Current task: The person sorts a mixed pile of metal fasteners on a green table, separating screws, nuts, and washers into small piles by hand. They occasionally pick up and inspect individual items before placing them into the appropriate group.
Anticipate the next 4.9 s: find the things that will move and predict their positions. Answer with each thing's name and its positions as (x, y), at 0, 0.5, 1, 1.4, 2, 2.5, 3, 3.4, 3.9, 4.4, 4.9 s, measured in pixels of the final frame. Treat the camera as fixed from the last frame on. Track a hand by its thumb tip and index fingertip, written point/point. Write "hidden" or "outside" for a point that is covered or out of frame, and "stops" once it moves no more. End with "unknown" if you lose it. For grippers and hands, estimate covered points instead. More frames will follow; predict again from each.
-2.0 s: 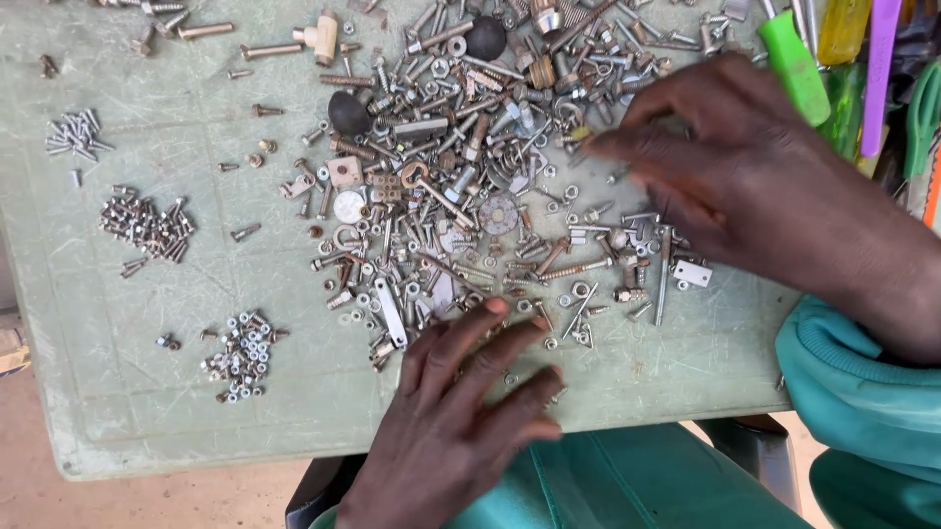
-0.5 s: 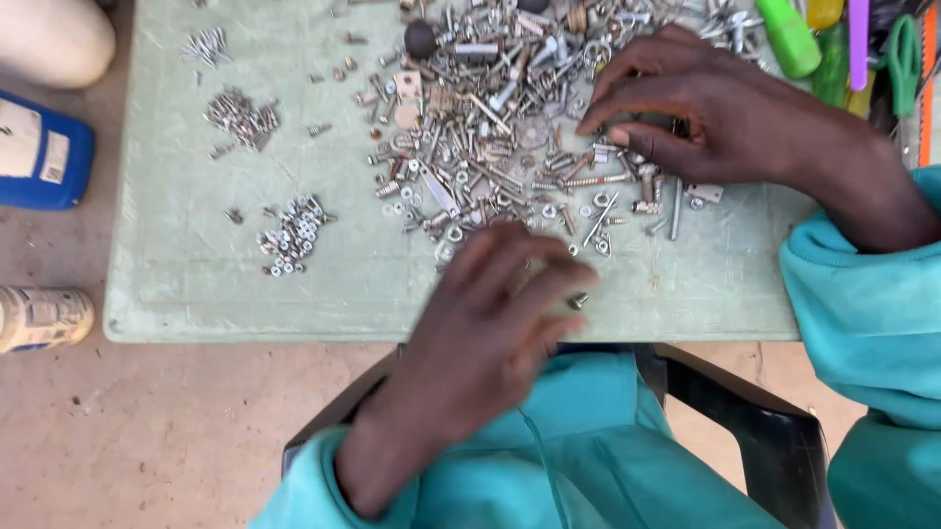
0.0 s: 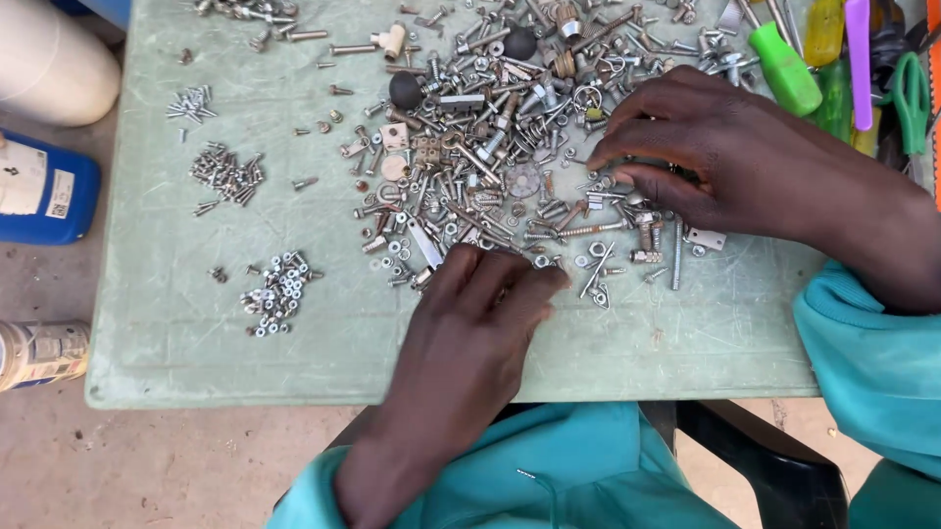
small silver nut: hidden hidden hidden hidden hidden hidden hidden hidden hidden (466, 95) (455, 76)
left hand: (542, 304)/(563, 272) (461, 184)/(498, 170) (406, 127)/(449, 101) (451, 165)/(460, 148) (430, 178)/(473, 99) (444, 158)/(452, 150) (457, 157)/(469, 142) (438, 198)/(477, 132) (444, 172)/(480, 136) (454, 104)/(455, 98) (445, 85)/(451, 66)
right hand: (621, 182)/(593, 161) (611, 217)/(571, 246) (609, 138)/(568, 150) (662, 116)/(573, 134) (564, 144)/(517, 134) (513, 161)/(538, 155) (594, 46)/(599, 63) (583, 44)/(556, 77) (588, 119)/(558, 110) (588, 130)/(551, 145) (582, 88)/(554, 90)

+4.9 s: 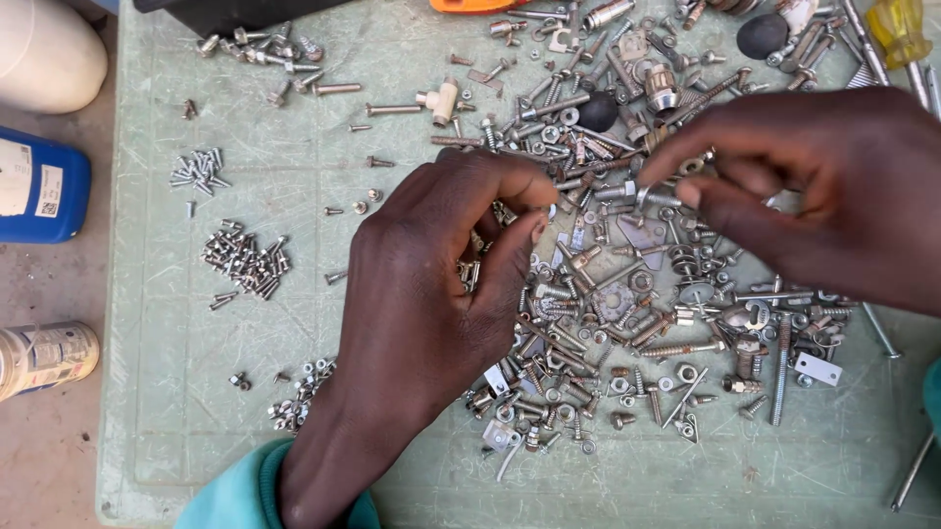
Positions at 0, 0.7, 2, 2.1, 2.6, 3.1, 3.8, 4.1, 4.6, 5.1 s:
small silver nut: (551, 212) (632, 220) (308, 455) (331, 438) (326, 423) hidden hidden hidden hidden hidden
short silver screw: hidden hidden hidden hidden hidden hidden (620, 241) (631, 294) (618, 338) (477, 266)
left hand: (535, 218)/(549, 200) (575, 226)/(616, 199) (296, 458)/(309, 452) (331, 438)/(318, 426) (323, 421)/(310, 412) (325, 411)/(299, 406) (504, 434)/(488, 396) (571, 380)/(575, 343) (595, 358)/(610, 335) (286, 215)/(306, 201)
right hand: (689, 194)/(649, 189) (633, 212)/(545, 172) (637, 205)/(602, 177) (640, 220)/(615, 204) (676, 234)/(643, 215) (625, 245)/(581, 221) (633, 256)/(609, 226) (652, 308)/(624, 262) (648, 327)/(624, 295) (607, 255)/(586, 228)

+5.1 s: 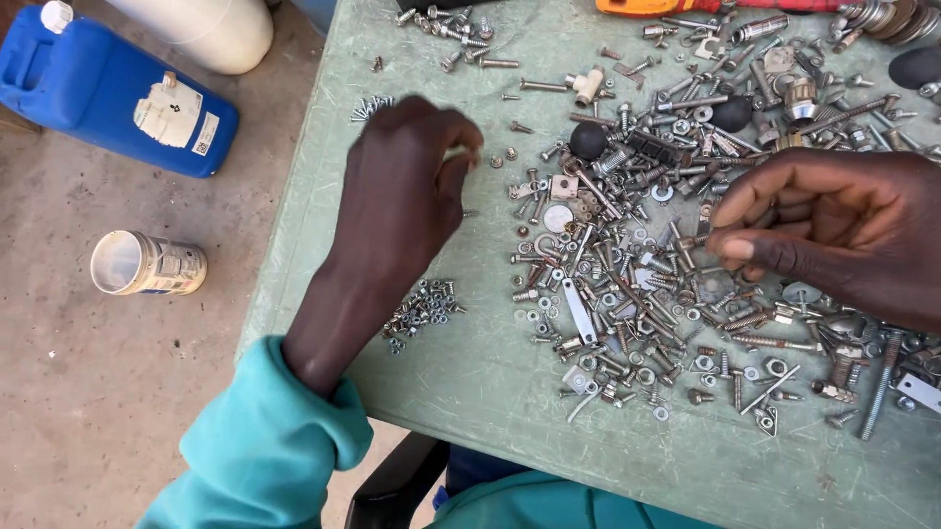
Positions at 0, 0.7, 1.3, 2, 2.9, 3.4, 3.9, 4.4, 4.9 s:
long thin bolt: (544, 85) (544, 85) (544, 85) (544, 85) (544, 85) (544, 85) (544, 85) (566, 103) hidden
short silver screw: (613, 232) (493, 156) (468, 147) (486, 169) hidden hidden hidden hidden hidden
heap of mixed fasteners: (713, 235) (713, 235) (713, 235) (713, 235) (713, 235) (713, 235) (713, 235) (713, 235) (738, 258)
left hand: (453, 165)/(474, 155) (470, 165)/(484, 159) (463, 149)/(466, 157) (471, 175)/(468, 162) (520, 214)/(523, 191) (607, 380)/(594, 336) (660, 428)/(598, 308) (647, 408)/(587, 307) (630, 324)/(548, 228)
right hand: (728, 253)/(711, 227) (720, 259)/(705, 233) (723, 260)/(704, 238) (718, 261)/(697, 243) (715, 260)/(696, 240) (773, 256)/(739, 231) (536, 58)/(516, 46) (583, 105)/(560, 103) (551, 201)/(526, 198)

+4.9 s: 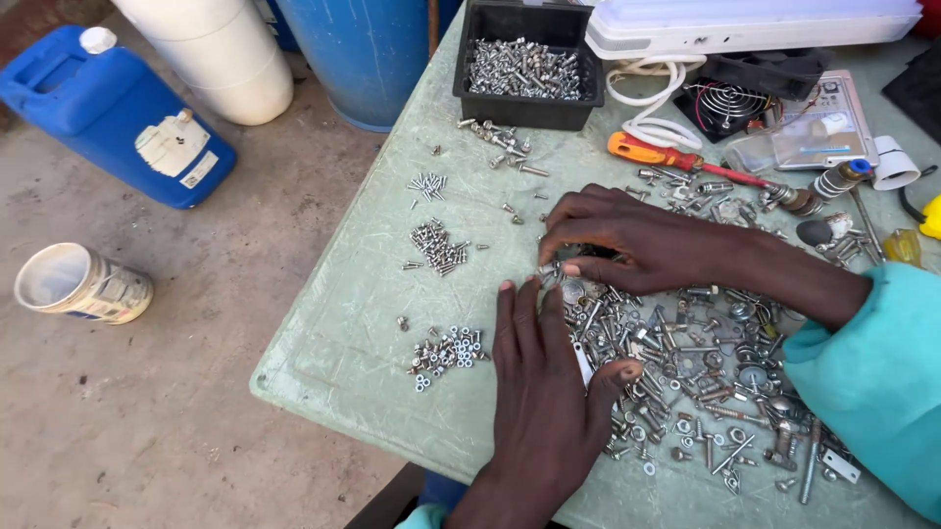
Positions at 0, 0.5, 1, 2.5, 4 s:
heap of mixed fasteners: (698, 331) (736, 339) (724, 346) (736, 341) (738, 355)
left hand: (630, 363)/(560, 292) (724, 387)/(638, 288) (710, 393)/(640, 306) (709, 396)/(643, 311) (580, 354)/(603, 312)
right hand: (567, 270)/(542, 267) (630, 286)/(626, 293) (577, 192)/(555, 191) (638, 215)/(609, 205) (734, 350)/(662, 328)

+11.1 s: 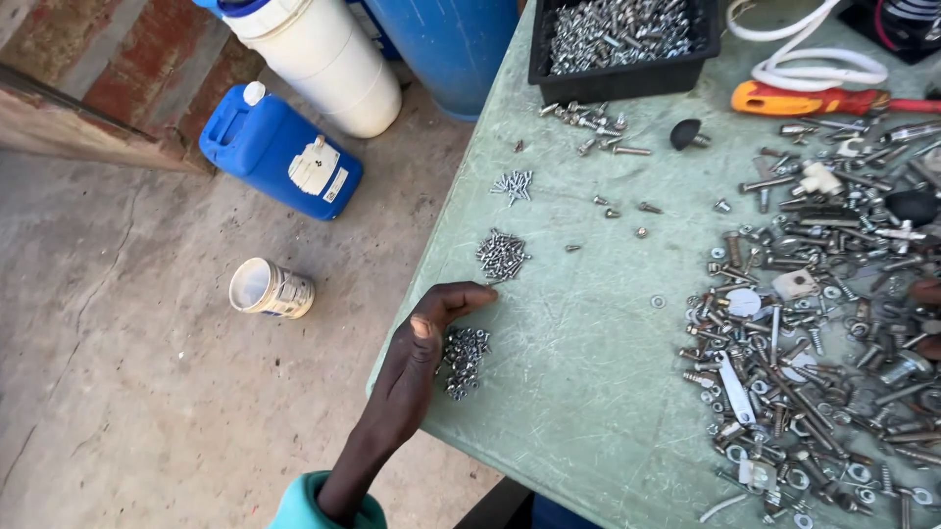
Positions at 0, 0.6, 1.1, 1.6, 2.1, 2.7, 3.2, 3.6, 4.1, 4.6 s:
left hand: (415, 320)/(491, 299) (527, 219)/(523, 172) (530, 191)/(540, 178) (629, 253)/(640, 186) (575, 261)/(593, 226) (640, 266)/(639, 205) (592, 262)/(604, 191) (593, 254)/(633, 208) (619, 243)/(624, 222) (705, 196)/(688, 155)

